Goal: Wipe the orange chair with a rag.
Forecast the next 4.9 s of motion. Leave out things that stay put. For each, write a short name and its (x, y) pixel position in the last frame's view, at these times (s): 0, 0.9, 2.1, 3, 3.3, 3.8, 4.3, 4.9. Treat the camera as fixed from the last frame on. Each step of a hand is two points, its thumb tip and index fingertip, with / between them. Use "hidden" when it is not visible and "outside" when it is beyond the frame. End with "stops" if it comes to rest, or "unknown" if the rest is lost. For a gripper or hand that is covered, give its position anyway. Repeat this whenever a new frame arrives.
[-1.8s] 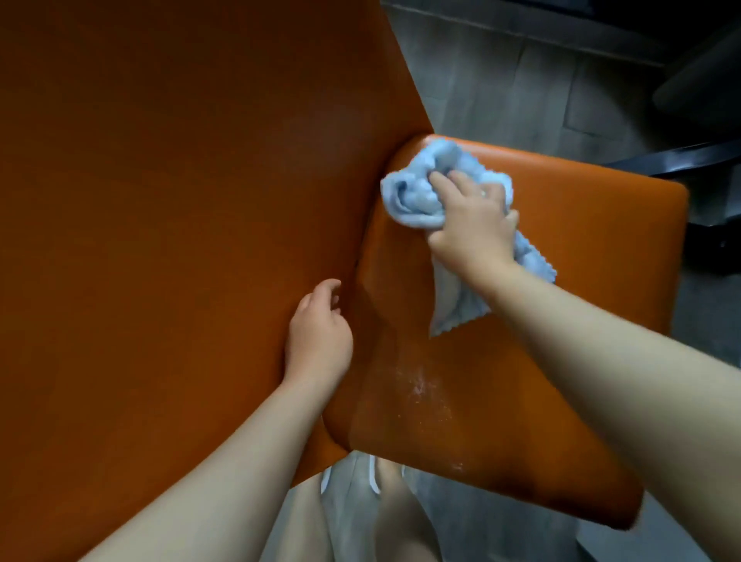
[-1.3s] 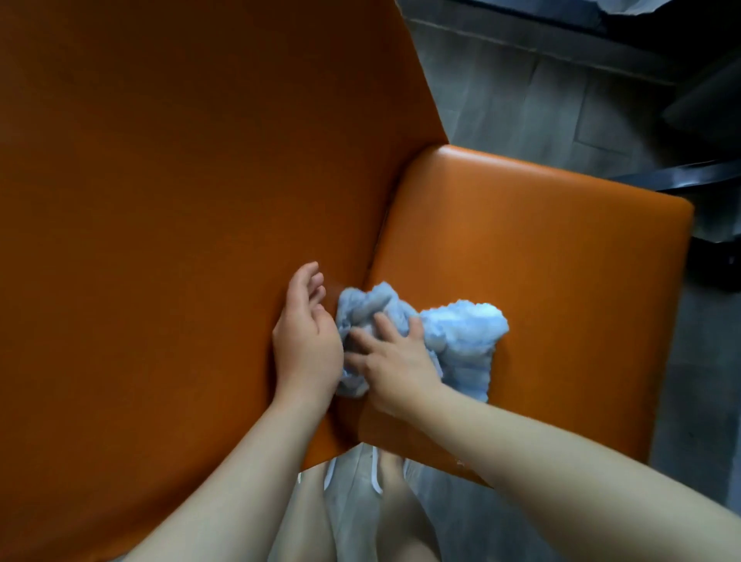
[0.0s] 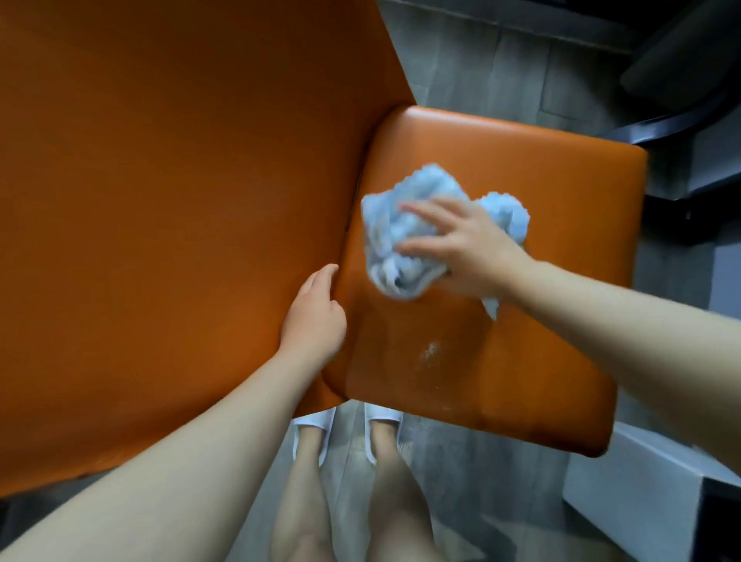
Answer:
light blue rag: (426, 229) (473, 292) (478, 336) (448, 405) (602, 489) (589, 440) (537, 494) (523, 296)
left hand: (328, 293)/(332, 255) (381, 307)/(379, 260) (366, 331)/(380, 291) (372, 406)/(404, 364) (382, 390)/(398, 369) (372, 379)/(404, 351) (355, 359)/(369, 320) (339, 335)/(354, 295)
right hand: (436, 268)/(406, 257) (464, 300)/(461, 264) (452, 366)/(440, 323) (442, 463)/(437, 414) (592, 475)/(630, 465) (569, 442)/(590, 416) (544, 504)/(564, 471) (509, 307)/(527, 273)

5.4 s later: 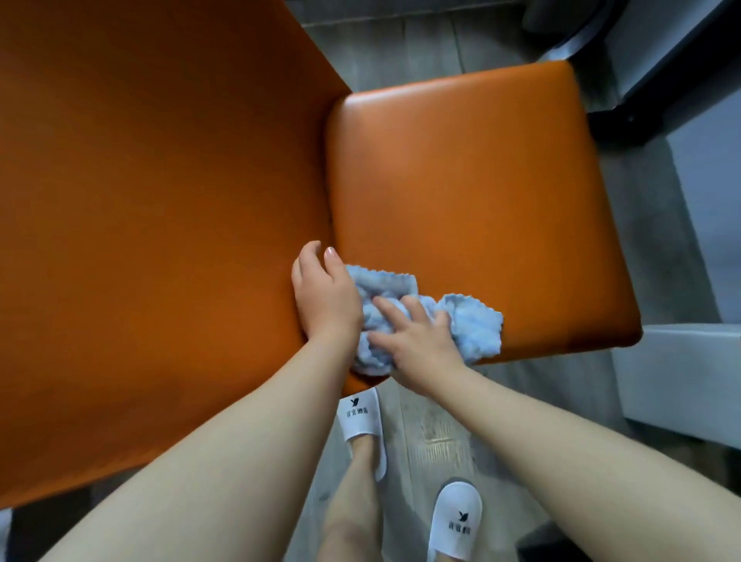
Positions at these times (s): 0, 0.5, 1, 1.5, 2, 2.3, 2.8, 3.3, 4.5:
light blue rag: (415, 315) (620, 344) (643, 360) (637, 240) (566, 200) (408, 157) (493, 69) (636, 137) (656, 333)
left hand: (321, 251)/(312, 239) (385, 313)/(382, 287) (398, 315)/(386, 283) (405, 289)/(402, 247) (381, 209)/(375, 165) (392, 235)/(369, 169) (396, 235)/(369, 161) (395, 237)/(369, 164) (387, 238)/(360, 184)
right hand: (388, 369)/(368, 346) (608, 355)/(614, 335) (623, 363)/(649, 354) (626, 256)/(648, 234) (550, 203)/(582, 175) (402, 182)/(383, 150) (476, 98)/(495, 54) (634, 106)/(668, 87) (638, 334)/(663, 327)

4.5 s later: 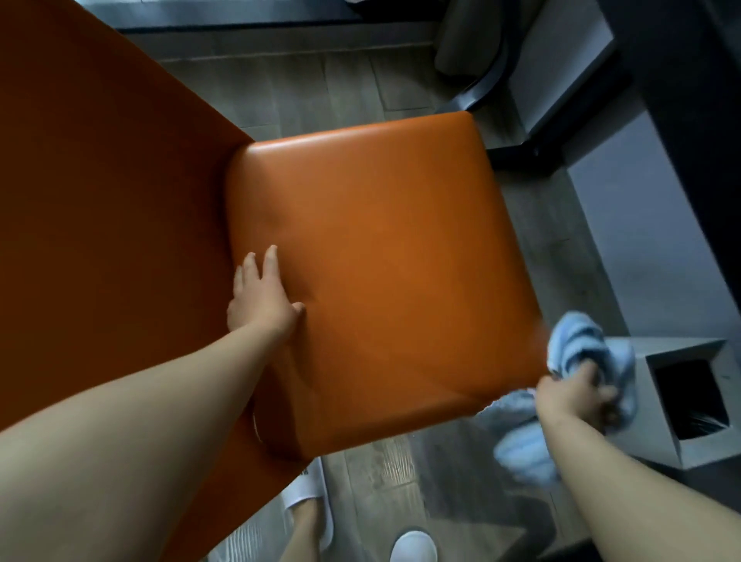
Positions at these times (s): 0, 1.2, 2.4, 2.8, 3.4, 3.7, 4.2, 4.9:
light blue rag: (573, 377) (491, 465) outside hidden hidden outside outside (0, 128)
left hand: (301, 299)/(266, 242) (289, 464)/(282, 403) outside unknown
right hand: (557, 380)/(579, 370) (497, 471)/(475, 430) outside unknown

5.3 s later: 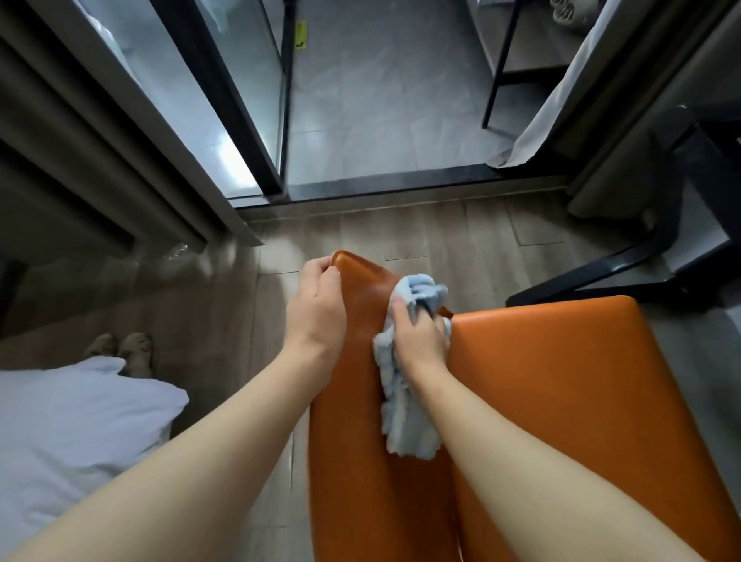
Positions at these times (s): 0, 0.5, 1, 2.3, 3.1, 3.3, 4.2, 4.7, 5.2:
light blue rag: (403, 353) (390, 305) (385, 298) (449, 417) (415, 354) (379, 323) (372, 352) (401, 342) (431, 390)
left hand: (326, 263)/(345, 259) (325, 262)/(342, 274) (324, 258)/(344, 276) (326, 254)/(348, 270) (324, 256)/(346, 273) (327, 257)/(346, 275) (325, 259)/(344, 276) (324, 256)/(345, 274) (325, 254)/(347, 270)
right hand: (399, 292)/(404, 298) (397, 287)/(400, 282) (356, 308)/(363, 296) (429, 377)/(428, 382) (409, 336)/(413, 334) (363, 321)/(367, 313) (332, 380)/(346, 347) (380, 344)/(386, 332) (421, 358)/(420, 369)

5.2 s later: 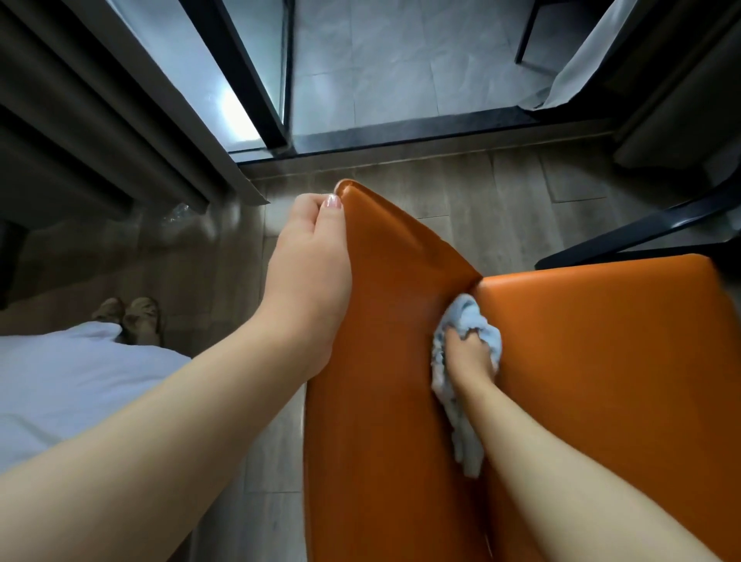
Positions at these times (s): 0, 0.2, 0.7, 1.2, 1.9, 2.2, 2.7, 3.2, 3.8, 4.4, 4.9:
light blue rag: (459, 365) (453, 375) (405, 307) (379, 378) (413, 439) (456, 454) (460, 450) (500, 525) (508, 514) (494, 492) (449, 428)
left hand: (327, 184)/(359, 208) (325, 182)/(356, 204) (325, 186)/(351, 212) (324, 189)/(348, 198) (339, 355)/(336, 326) (330, 358)/(329, 344) (333, 358)/(327, 341) (336, 357)/(328, 340) (339, 361)/(337, 346) (337, 358)/(331, 341) (332, 357)/(328, 338)
right hand: (447, 327)/(446, 340) (438, 322)/(434, 336) (378, 312)/(388, 297) (326, 403)/(346, 362) (369, 450)/(383, 413) (434, 440)/(441, 437) (439, 419)/(444, 423) (479, 459)/(476, 468) (473, 463)/(474, 475) (463, 427)/(467, 424) (416, 413)/(416, 415)

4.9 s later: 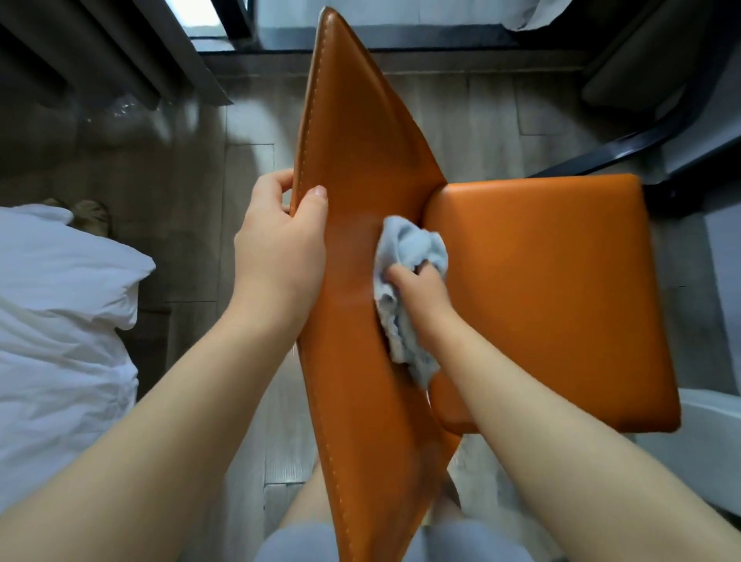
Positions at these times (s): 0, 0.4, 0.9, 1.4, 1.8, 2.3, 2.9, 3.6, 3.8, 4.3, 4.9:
light blue rag: (405, 284) (432, 393) (436, 458) (421, 507) (424, 483) (436, 404) (465, 461) (494, 437) (474, 460) (496, 429) outside
left hand: (311, 175)/(307, 165) (317, 180)/(309, 166) (336, 377)/(318, 345) (331, 427)/(336, 419) (319, 428)/(337, 416) (314, 426)/(330, 402) (329, 454)/(339, 412) (325, 441)/(337, 412) (324, 440)/(334, 397) (315, 407)/(281, 359) unknown
right hand: (379, 270)/(378, 276) (407, 389)/(409, 391) (399, 480)/(403, 460) (383, 543)/(381, 510) (392, 503)/(391, 470) (415, 416)/(413, 403) (462, 415)/(456, 421) (491, 431)/(483, 443) (469, 445)/(461, 450) (510, 404)/(505, 405) outside

